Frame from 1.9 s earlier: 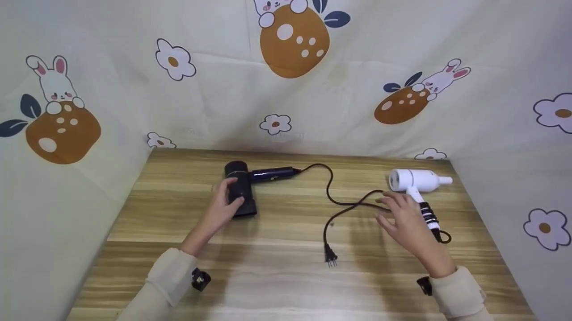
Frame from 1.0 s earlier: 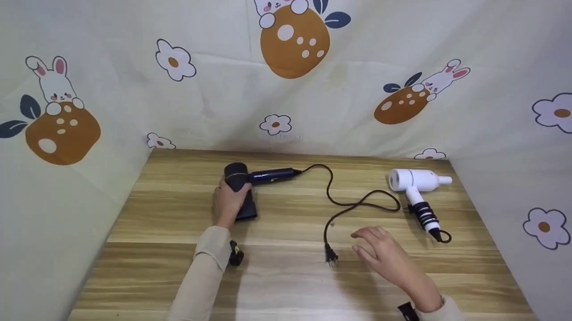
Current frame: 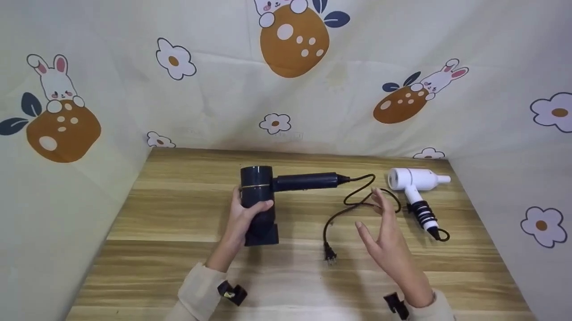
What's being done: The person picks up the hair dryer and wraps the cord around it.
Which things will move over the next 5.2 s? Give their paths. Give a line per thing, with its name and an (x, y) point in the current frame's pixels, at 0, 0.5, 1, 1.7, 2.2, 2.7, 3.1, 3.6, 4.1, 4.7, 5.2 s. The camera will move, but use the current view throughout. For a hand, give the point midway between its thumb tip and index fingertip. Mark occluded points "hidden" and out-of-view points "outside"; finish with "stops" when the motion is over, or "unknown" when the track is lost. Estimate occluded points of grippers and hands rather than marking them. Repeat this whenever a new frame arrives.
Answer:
black hair dryer with cord: (265, 193) (267, 208) (271, 209) (266, 217) (268, 222) (263, 212) (260, 211) (260, 215) (264, 222) (267, 225) (264, 216)
left hand: (256, 194) (258, 208) (262, 208) (257, 212) (256, 219) (252, 212) (250, 208) (250, 208) (253, 214) stops
right hand: (362, 209) (367, 197) (327, 215) (338, 220) (342, 209) (330, 217) (326, 224) (332, 225) (337, 223) (341, 214) (333, 222)

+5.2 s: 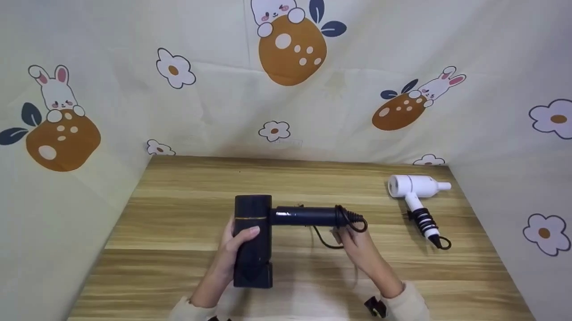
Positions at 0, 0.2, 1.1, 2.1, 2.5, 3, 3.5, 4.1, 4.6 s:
black hair dryer with cord: (263, 224) (260, 218) (255, 214) (272, 230) (273, 233) (271, 236) (269, 225) (260, 217) (266, 221)
left hand: (252, 224) (249, 218) (245, 215) (264, 226) (264, 229) (261, 230) (256, 225) (249, 218) (256, 220)
right hand: (332, 230) (320, 234) (327, 242) (343, 221) (343, 223) (338, 224) unknown

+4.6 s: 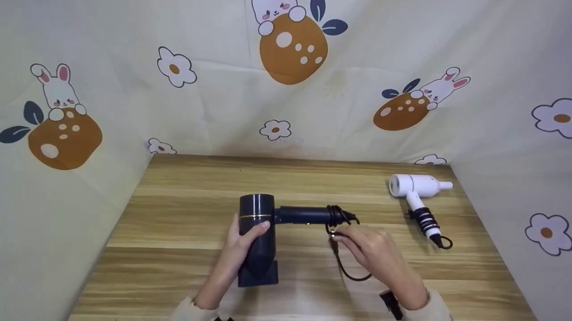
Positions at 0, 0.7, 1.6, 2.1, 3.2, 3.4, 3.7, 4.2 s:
black hair dryer with cord: (266, 220) (274, 233) (272, 232) (263, 216) (278, 237) (280, 241) (280, 243) (272, 227)
left hand: (257, 219) (267, 229) (260, 228) (252, 219) (270, 229) (272, 232) (270, 233) (262, 227)
right hand: (333, 238) (343, 231) (342, 231) (325, 247) (338, 240) (342, 239) (346, 229) (331, 237)

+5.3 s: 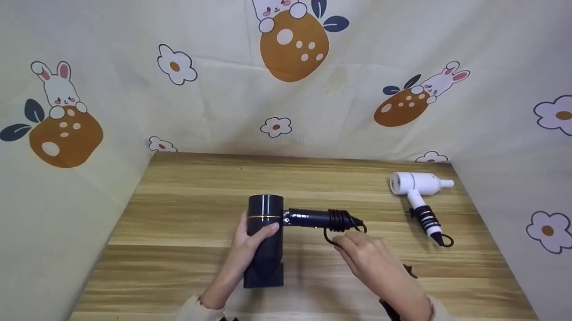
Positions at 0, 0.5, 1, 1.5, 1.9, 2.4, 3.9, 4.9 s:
black hair dryer with cord: (274, 222) (283, 233) (286, 244) (278, 230) (272, 218) (275, 221) (291, 248) hidden
left hand: (266, 219) (275, 228) (277, 237) (268, 228) (262, 222) (266, 221) (287, 238) unknown
right hand: (331, 246) (336, 239) (341, 236) (335, 232) (319, 246) (317, 254) (330, 257) unknown

